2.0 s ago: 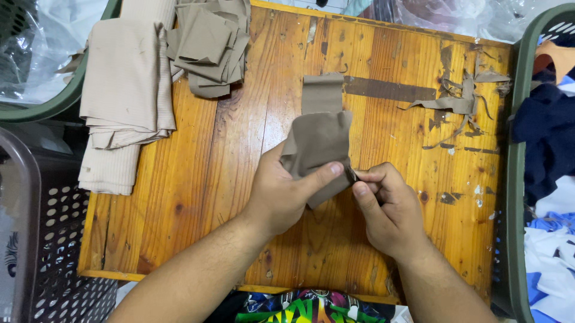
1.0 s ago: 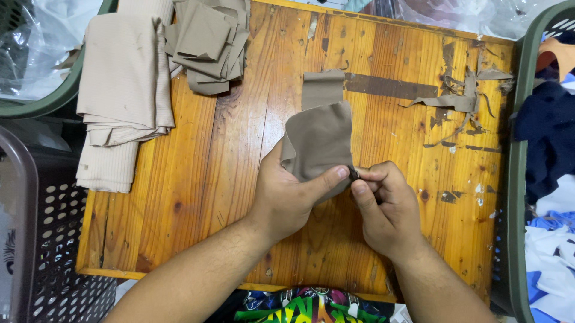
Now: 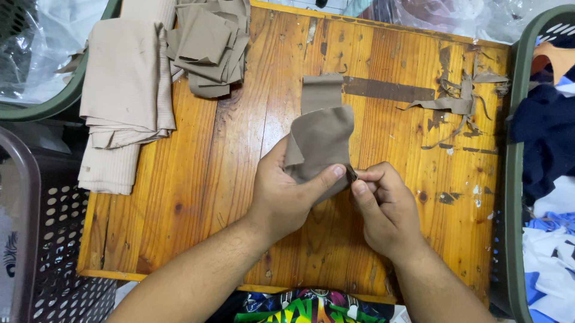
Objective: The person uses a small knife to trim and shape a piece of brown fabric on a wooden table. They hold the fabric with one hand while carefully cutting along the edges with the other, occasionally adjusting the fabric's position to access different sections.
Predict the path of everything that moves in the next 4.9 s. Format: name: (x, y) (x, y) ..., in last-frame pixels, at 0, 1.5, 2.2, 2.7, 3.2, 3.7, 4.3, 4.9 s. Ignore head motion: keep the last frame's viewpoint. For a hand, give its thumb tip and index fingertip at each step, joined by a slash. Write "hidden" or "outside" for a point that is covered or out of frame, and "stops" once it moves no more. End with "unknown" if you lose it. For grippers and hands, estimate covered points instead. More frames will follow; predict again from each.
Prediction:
brown fabric strip: (323, 139) (329, 143) (331, 142) (331, 145) (332, 145) (327, 150) stops
small black thread snips: (354, 176) (358, 174) (360, 173) (361, 174) (381, 173) (384, 184) (378, 181) (357, 185)
left hand: (350, 169)/(333, 143) (351, 170)/(341, 157) (339, 166)/(336, 167) (350, 166)/(342, 166) (331, 152)/(334, 175) (311, 158)/(302, 149) (311, 146)/(311, 148) (337, 171)/(338, 166)
right hand: (361, 184)/(355, 178) (368, 179)/(361, 173) (369, 180)/(365, 176) (368, 183)/(363, 179) (362, 177)/(357, 168) (354, 185)/(356, 182) (356, 188)/(354, 187) (364, 185)/(347, 196)

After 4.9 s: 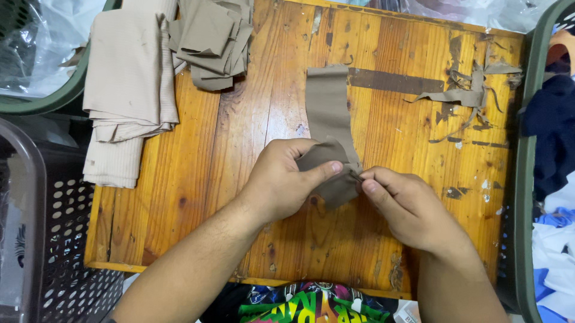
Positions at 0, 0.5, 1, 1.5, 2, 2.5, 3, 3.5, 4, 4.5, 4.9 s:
small black thread snips: (361, 179) (355, 181) (354, 179) (354, 177) (354, 177) (355, 176) (354, 178) (354, 178) (353, 178) (351, 180) (350, 183)
left hand: (341, 165)/(342, 160) (336, 161)/(340, 164) (339, 171)/(343, 166) (339, 170)/(340, 172) (336, 168)/(338, 174) (336, 170)/(337, 172) (339, 172)/(341, 176) (334, 165)/(341, 176) (338, 170)/(345, 181) (336, 177)/(340, 184) (334, 178)/(339, 183)
right hand: (369, 179)/(351, 190) (361, 181)/(342, 193) (359, 184)/(348, 191) (356, 182)/(349, 189) (362, 180)/(349, 190) (360, 180)/(352, 191) (359, 183)/(351, 194) (361, 184)/(348, 198) (361, 183)/(346, 198) (358, 184)/(347, 197) (355, 186)/(347, 204)

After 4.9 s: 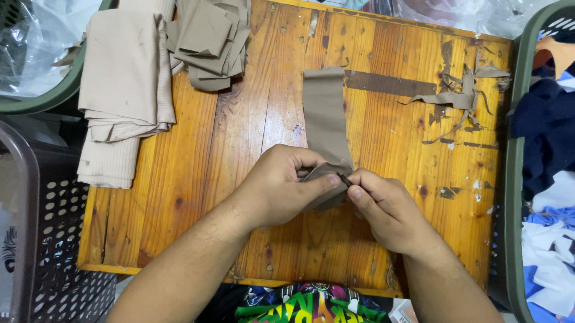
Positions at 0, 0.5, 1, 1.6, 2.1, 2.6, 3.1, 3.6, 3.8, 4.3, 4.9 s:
small black thread snips: (348, 182) (350, 176) (349, 178) (348, 180) (349, 179) (350, 179) (364, 176) (349, 171) stops
left hand: (333, 177)/(338, 182) (332, 169)/(335, 168) (332, 171)/(336, 172) (332, 173)/(338, 176) (330, 173)/(338, 178) (332, 170)/(340, 175) (324, 153)/(325, 179) (313, 152)/(327, 173) (324, 153)/(323, 183) (324, 166)/(330, 171) (328, 160)/(335, 168)
right hand: (353, 185)/(345, 203) (361, 179)/(343, 199) (353, 180)/(340, 194) (353, 187)/(344, 195) (354, 185)/(345, 192) (358, 183)/(346, 196) (375, 180)/(358, 195) (361, 168)/(345, 195) (356, 171)/(340, 192) (351, 173)/(339, 184) (353, 174)/(345, 186)

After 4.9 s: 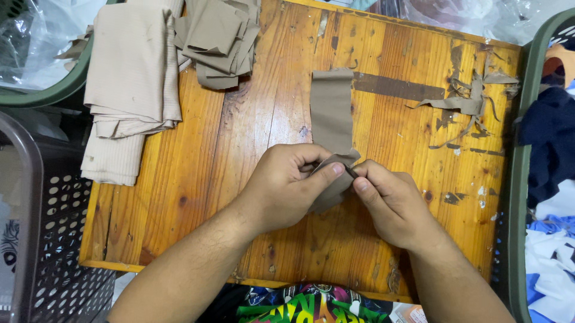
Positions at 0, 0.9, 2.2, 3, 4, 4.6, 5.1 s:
brown fabric strip: (337, 144) (335, 141) (339, 142) (338, 142) (339, 143) (339, 169) (341, 167)
small black thread snips: (354, 174) (355, 174) (355, 178) (356, 179) (400, 170) (410, 164) (406, 157)
left hand: (337, 164)/(343, 172) (340, 171)/(347, 186) (343, 172)/(337, 197) (349, 175)/(341, 200) (339, 171)/(350, 176) (335, 154)/(341, 150) (330, 159)/(331, 120)
right hand: (360, 178)/(352, 189) (363, 179)/(355, 192) (362, 183)/(354, 195) (366, 183)/(350, 198) (350, 195)/(381, 168) (351, 184)/(392, 163) (368, 163)/(392, 159)

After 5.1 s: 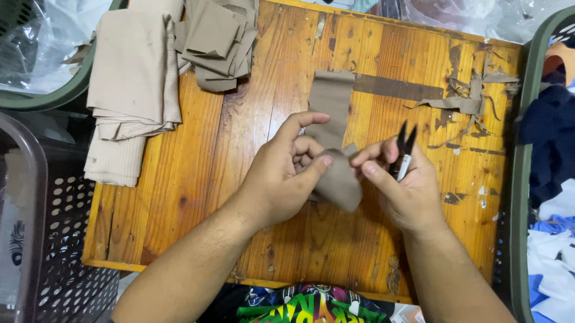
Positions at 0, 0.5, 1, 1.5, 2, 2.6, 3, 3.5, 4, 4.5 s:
brown fabric strip: (337, 167) (341, 171) (342, 172) (334, 161) (325, 159) (325, 159) (333, 170) (320, 159) (311, 165) (310, 168)
small black thread snips: (402, 156) (420, 152) (414, 157) (410, 158) (361, 184) (381, 173) (386, 172) (380, 175) (363, 186) (361, 191)
left hand: (325, 159)/(326, 120) (341, 195)/(346, 146) (349, 182)/(339, 174) (339, 171)/(339, 179) (319, 142)/(322, 150) (332, 163)/(330, 177) (331, 149)/(331, 177) (336, 167)/(336, 169) (339, 173)/(337, 167) (339, 180)/(336, 182)
right hand: (364, 163)/(389, 159) (373, 165)/(405, 158) (368, 168)/(400, 163) (370, 159)/(390, 156) (373, 183)/(340, 175) (359, 173)/(356, 168) (358, 174)/(354, 169) (388, 170)/(351, 165) (371, 199)/(344, 193) (367, 206)/(356, 188)

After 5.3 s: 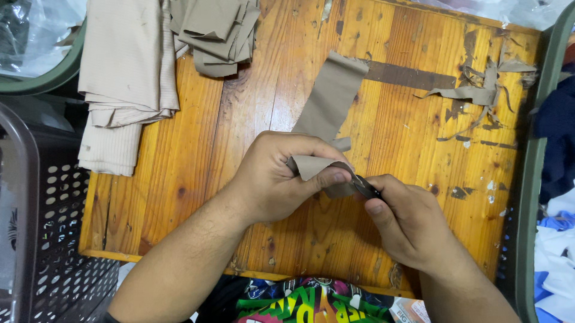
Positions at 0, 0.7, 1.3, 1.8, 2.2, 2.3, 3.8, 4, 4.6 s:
brown fabric strip: (313, 165) (314, 165) (316, 160) (319, 157) (324, 162) (324, 162) (324, 149) stops
small black thread snips: (365, 188) (367, 187) (370, 183) (367, 183) (364, 180) (364, 180) (364, 173) (367, 169) (361, 175)
left hand: (349, 175)/(350, 173) (350, 175)/(349, 175) (345, 168)/(347, 166) (343, 163)/(341, 170) (347, 169)/(347, 175) (346, 167)/(346, 176) (341, 158)/(338, 153) stops
right hand: (372, 202)/(358, 191) (370, 199)/(361, 195) (376, 193)/(370, 197) (380, 188)/(365, 207) (375, 186)/(363, 206) (374, 185)/(363, 207) (375, 179)/(360, 201) (378, 175)/(362, 195) (371, 175)/(356, 203)

